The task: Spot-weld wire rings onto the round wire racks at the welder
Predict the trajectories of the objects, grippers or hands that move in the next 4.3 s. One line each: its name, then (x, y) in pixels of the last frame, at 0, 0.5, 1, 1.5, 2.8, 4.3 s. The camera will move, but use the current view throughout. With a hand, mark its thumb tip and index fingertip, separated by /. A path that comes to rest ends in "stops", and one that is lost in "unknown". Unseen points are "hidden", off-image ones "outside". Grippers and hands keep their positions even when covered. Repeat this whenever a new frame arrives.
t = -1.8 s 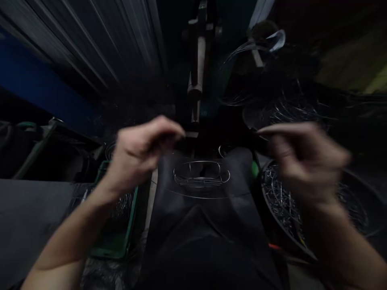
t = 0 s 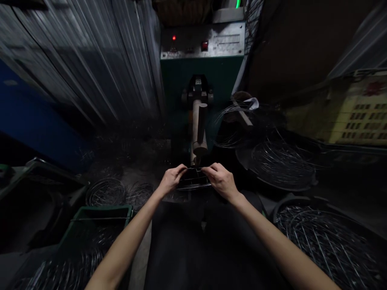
left hand: (186, 171)/(187, 174) (187, 169)/(188, 172) (188, 167)/(189, 169) (188, 166)/(188, 170) (192, 175)/(193, 169) (190, 172)/(190, 163)

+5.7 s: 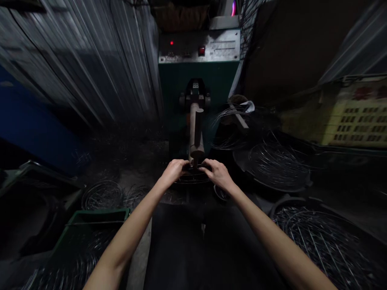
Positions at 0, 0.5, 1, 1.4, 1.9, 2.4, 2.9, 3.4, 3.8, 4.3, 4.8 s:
right hand: (200, 168)/(202, 167) (219, 171)/(218, 169) (210, 175)/(208, 174) (201, 176)/(202, 176) (202, 173)/(202, 173) (200, 168)/(200, 168) (219, 166)/(216, 165) (211, 173)/(208, 174) (203, 175)/(198, 174) (202, 172)/(201, 172) (200, 169)/(200, 168)

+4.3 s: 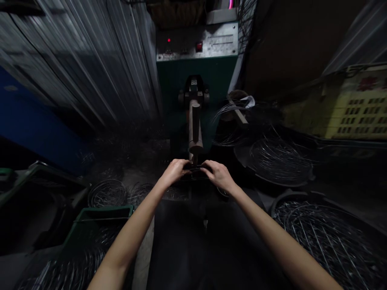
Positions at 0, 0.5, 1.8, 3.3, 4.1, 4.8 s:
left hand: (190, 171)/(192, 166) (190, 169)/(192, 164) (181, 169)/(179, 159) (188, 173)/(189, 167) (189, 173)/(191, 167) (189, 169)/(191, 164)
right hand: (201, 168)/(201, 168) (200, 165)/(200, 164) (209, 169)/(206, 169) (209, 168)/(209, 168) (209, 169)/(209, 169) (207, 164)/(207, 164)

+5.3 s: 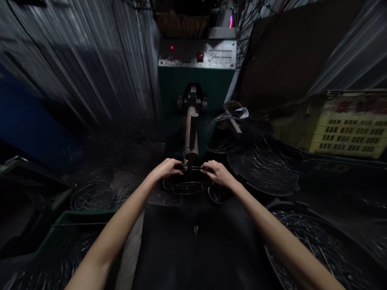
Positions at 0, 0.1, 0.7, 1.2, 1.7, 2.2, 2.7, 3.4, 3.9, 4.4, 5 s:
right hand: (201, 171)/(201, 171) (201, 171)/(201, 172) (212, 176)/(208, 177) (194, 178)/(194, 176) (194, 174)/(195, 174) (194, 171)/(193, 170) (219, 171)/(216, 169) (201, 176)/(197, 175) (205, 177)/(199, 175) (204, 178)/(198, 176) (204, 180)/(199, 178)

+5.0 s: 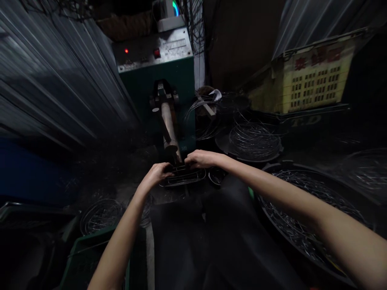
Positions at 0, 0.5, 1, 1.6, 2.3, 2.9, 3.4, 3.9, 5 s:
round wire rack: (183, 175) (182, 173) (180, 171) (180, 175) (183, 173) (187, 173) (193, 190) (197, 195) (185, 188)
left hand: (174, 174)/(175, 168) (177, 172)/(177, 166) (176, 168)/(175, 163) (175, 168)/(175, 159) (174, 167)/(171, 158) (166, 177)/(164, 166) (173, 190)/(173, 188) (186, 198)/(187, 197) (180, 188)/(176, 178)
right hand: (193, 169)/(188, 169) (194, 165)/(191, 166) (192, 161)/(189, 162) (193, 159)/(189, 158) (205, 157)/(198, 158) (201, 163)/(198, 165) (202, 181)/(200, 183) (203, 189)/(204, 192) (194, 176)/(192, 178)

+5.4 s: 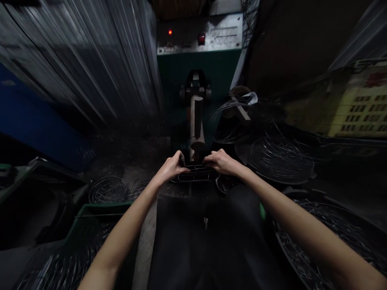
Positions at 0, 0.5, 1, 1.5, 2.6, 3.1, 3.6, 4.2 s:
round wire rack: (193, 172) (194, 166) (196, 172) (197, 173) (168, 190) (129, 191) (137, 190) (147, 190)
left hand: (190, 171)/(183, 162) (191, 162)/(184, 155) (191, 162)/(184, 156) (191, 162)/(187, 155) (171, 174)/(174, 174) (136, 177)/(137, 176) unknown
right hand: (208, 164)/(205, 167) (207, 157)/(204, 160) stops

